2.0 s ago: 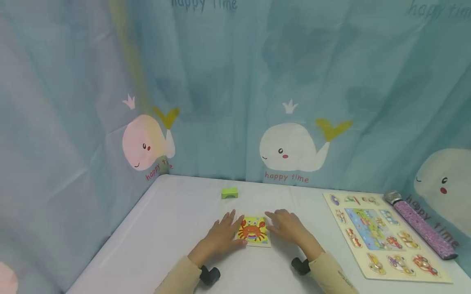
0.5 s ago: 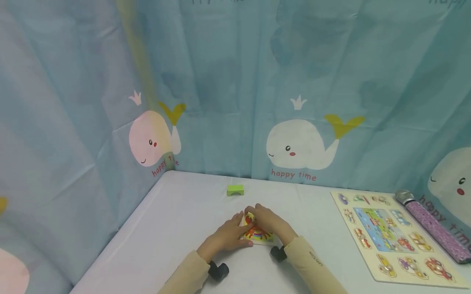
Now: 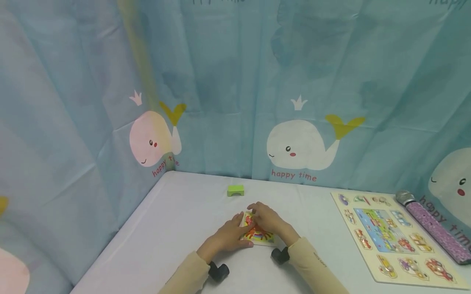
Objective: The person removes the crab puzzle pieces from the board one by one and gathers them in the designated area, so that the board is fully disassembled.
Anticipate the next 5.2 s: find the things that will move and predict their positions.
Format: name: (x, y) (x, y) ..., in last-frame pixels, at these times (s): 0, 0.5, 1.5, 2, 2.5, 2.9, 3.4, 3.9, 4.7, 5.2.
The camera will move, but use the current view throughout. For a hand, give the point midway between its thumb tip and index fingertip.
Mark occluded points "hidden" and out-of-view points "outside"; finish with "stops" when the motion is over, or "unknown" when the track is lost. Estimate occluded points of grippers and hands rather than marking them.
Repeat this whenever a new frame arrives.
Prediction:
puzzle piece with left crab claw: (249, 219) (254, 213) (285, 218) stops
puzzle piece with crab eyes: (259, 220) (259, 220) (259, 220) (259, 220) (259, 220) (258, 219) (260, 217) (262, 218) (288, 206) (300, 218)
right hand: (246, 218) (253, 209) (284, 215) (282, 215) (254, 218) (248, 222) (249, 223) (253, 218) (287, 205) (299, 216)

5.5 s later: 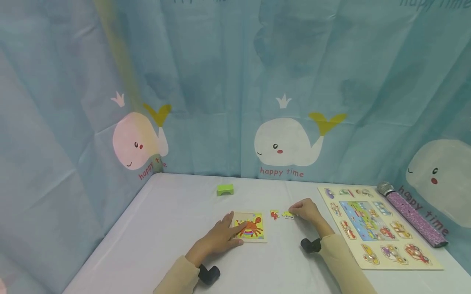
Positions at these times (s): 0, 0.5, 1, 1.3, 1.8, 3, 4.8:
puzzle piece with right crab claw: (258, 220) (258, 220) (258, 219) (259, 219) (259, 218) (259, 215) (304, 217)
right hand: (288, 214) (254, 219) (251, 224) (250, 224) (250, 223) (254, 214) (245, 220)

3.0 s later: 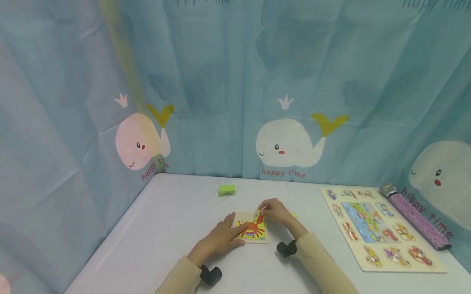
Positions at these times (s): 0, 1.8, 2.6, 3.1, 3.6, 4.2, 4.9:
puzzle piece with right crab claw: (261, 216) (306, 218) stops
puzzle piece with crab's left side: (241, 226) (241, 226) (241, 226) (242, 226) (259, 215) (277, 226) (278, 228)
right hand: (255, 214) (246, 220) (237, 227) (239, 225) (257, 215) (277, 226) (266, 223)

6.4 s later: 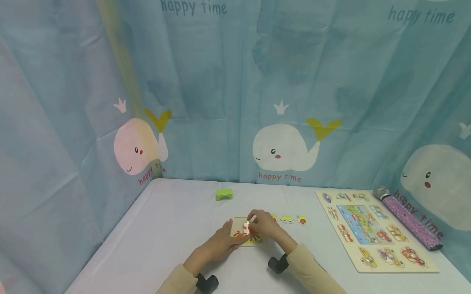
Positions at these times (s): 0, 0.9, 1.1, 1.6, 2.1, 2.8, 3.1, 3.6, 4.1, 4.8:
puzzle piece with orange crab body: (248, 226) (267, 220) (285, 223) (291, 232) stops
right hand: (243, 226) (267, 219) (283, 221) (292, 230) (285, 227) (249, 230) (249, 232) (249, 231) (251, 235) (259, 227)

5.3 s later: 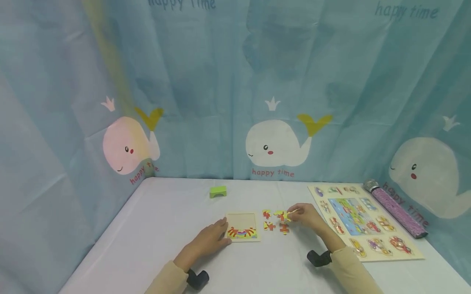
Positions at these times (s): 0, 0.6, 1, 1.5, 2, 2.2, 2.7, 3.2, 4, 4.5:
puzzle piece with crab's right side: (283, 216) (297, 224) (298, 228) stops
puzzle piece with left crab legs: (233, 233) (233, 233) (233, 233) (233, 233) (233, 233) (233, 233) (232, 232) (231, 233) (234, 232) (260, 235)
right hand: (284, 217) (298, 224) (299, 228) (297, 229) (243, 228) (231, 231) (227, 234) (227, 234) (230, 230) (259, 234)

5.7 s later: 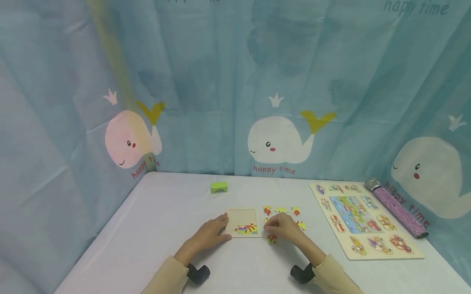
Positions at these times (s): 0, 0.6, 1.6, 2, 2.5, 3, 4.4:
puzzle piece with striped crab belly: (242, 229) (242, 229) (241, 229) (243, 229) (248, 227) (274, 224) (289, 239)
right hand: (260, 231) (240, 231) (241, 231) (243, 230) (248, 225) (274, 226) (259, 227)

